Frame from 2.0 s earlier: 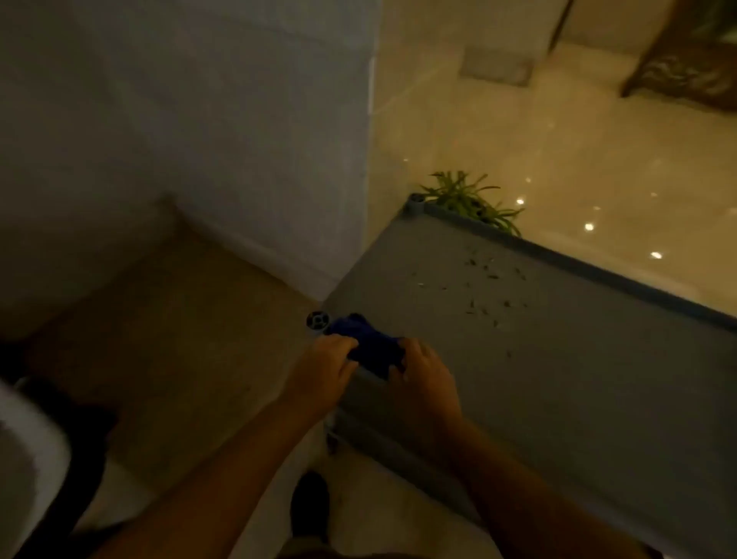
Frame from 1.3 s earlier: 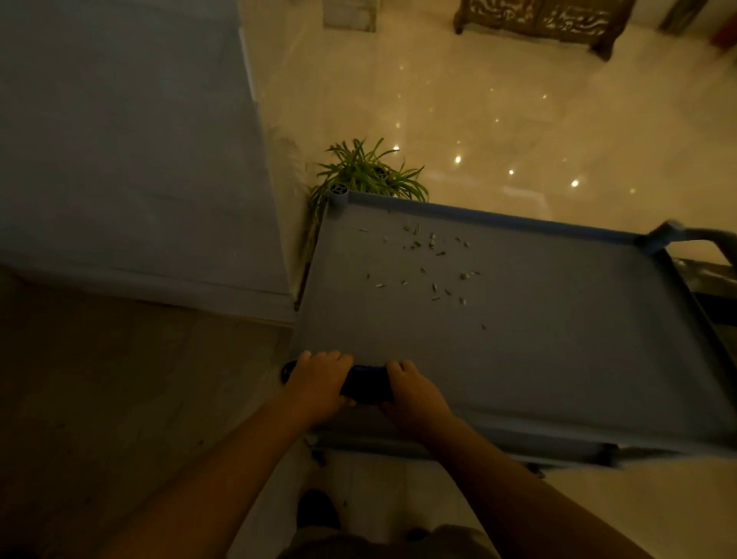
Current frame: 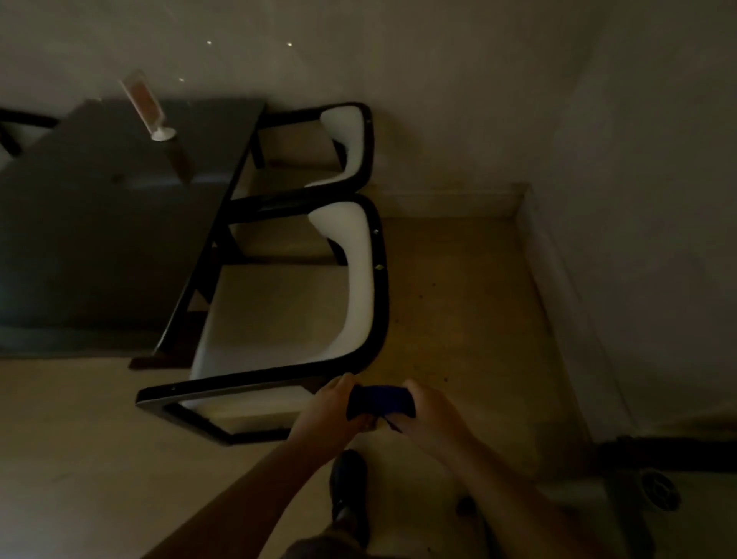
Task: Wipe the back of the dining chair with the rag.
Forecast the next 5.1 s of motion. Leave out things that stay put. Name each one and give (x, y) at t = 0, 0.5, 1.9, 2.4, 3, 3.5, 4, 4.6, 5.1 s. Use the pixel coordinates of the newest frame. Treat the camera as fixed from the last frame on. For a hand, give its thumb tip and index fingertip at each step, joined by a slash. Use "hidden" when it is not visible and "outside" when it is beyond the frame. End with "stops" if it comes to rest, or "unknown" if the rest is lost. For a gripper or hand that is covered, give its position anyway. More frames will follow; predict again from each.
blue rag: (381, 401) (375, 346) (379, 212) (373, 186) (377, 235) (380, 306) (371, 372) (378, 329) (399, 285)
left hand: (373, 415)/(362, 401) (366, 355)/(356, 341) (368, 211)/(363, 209) (362, 191)/(359, 186) (369, 237)/(370, 228) (367, 310)/(367, 303) (354, 368)/(356, 358) (358, 335)/(359, 326) (382, 289)/(378, 274)
right hand: (381, 407)/(393, 399) (371, 350)/(383, 352) (384, 212)/(388, 215) (378, 191)/(381, 183) (384, 239)/(379, 226) (388, 307)/(381, 300) (381, 378)/(375, 370) (386, 329)/(383, 324) (402, 286)/(403, 280)

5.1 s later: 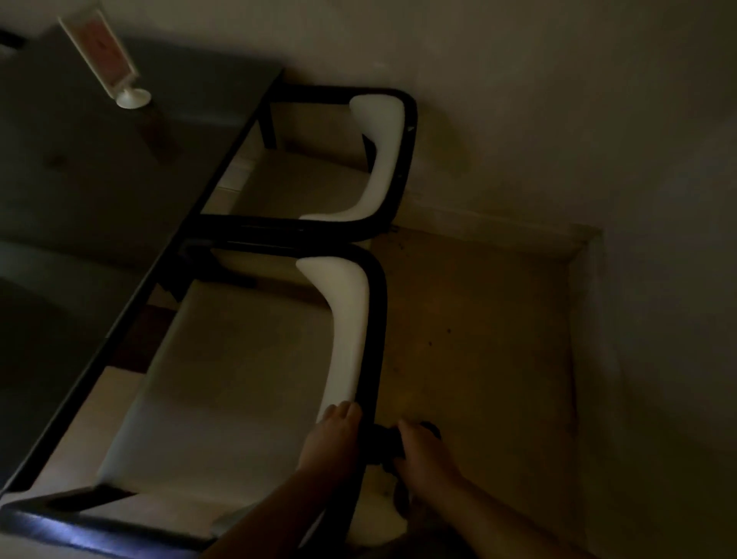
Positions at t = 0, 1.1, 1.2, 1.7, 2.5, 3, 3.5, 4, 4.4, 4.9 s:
blue rag: (382, 444) (397, 234) (401, 218) (419, 152) (415, 75) (414, 101) (410, 157) (397, 238) (396, 236) (401, 204)
left hand: (356, 447)/(358, 414) (378, 237)/(377, 228) (382, 217)/(382, 210) (403, 145)/(401, 146) (397, 75)/(401, 66) (402, 101)/(404, 94) (397, 150)/(403, 145) (382, 240)/(382, 236) (380, 236)/(378, 227) (388, 202)/(383, 199)
right hand: (386, 452)/(392, 429) (402, 236)/(404, 232) (405, 221)/(408, 216) (421, 158)/(430, 150) (419, 79)/(424, 75) (420, 103)/(422, 94) (415, 161)/(418, 153) (406, 237)/(399, 231) (404, 237)/(405, 221) (407, 205)/(414, 198)

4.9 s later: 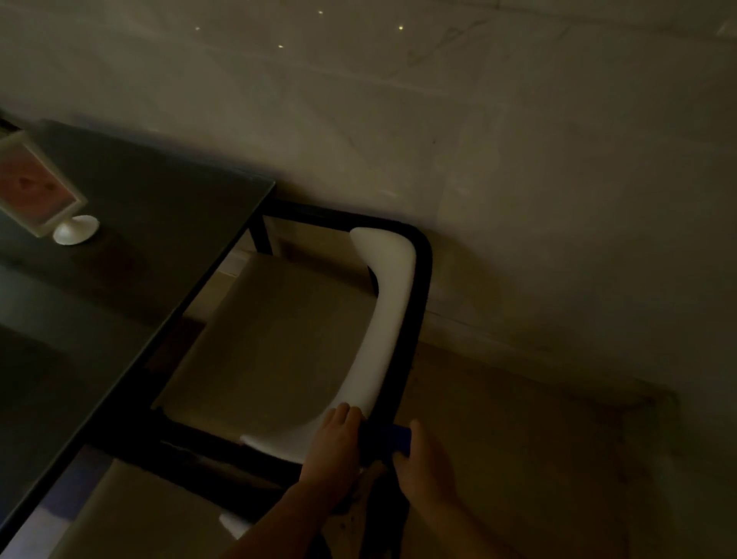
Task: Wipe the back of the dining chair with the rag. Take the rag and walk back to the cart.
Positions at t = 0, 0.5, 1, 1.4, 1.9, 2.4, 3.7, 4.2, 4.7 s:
blue rag: (387, 439) (422, 340) (435, 257) (420, 220) (431, 239) (421, 327) outside (655, 555) outside
left hand: (365, 444)/(360, 429) (402, 352)/(397, 332) (419, 258)/(414, 246) (404, 221)/(403, 211) (419, 231)/(422, 218) (402, 319)/(407, 309) outside/(604, 548) (587, 531)/(609, 504) outside
right hand: (395, 444)/(410, 418) (427, 344)/(444, 326) (439, 264)/(450, 259) (426, 228)/(433, 221) (436, 248)/(438, 241) (434, 339)/(430, 322) outside outside outside

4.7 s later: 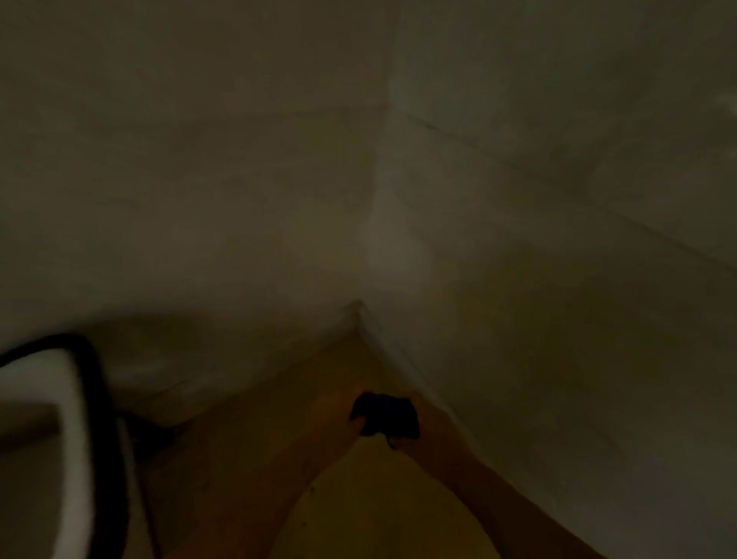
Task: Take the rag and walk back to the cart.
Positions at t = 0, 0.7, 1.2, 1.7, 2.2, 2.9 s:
blue rag: (386, 415) outside hidden hidden hidden hidden
left hand: (363, 412)/(364, 390) outside unknown
right hand: (396, 451)/(394, 415) outside unknown

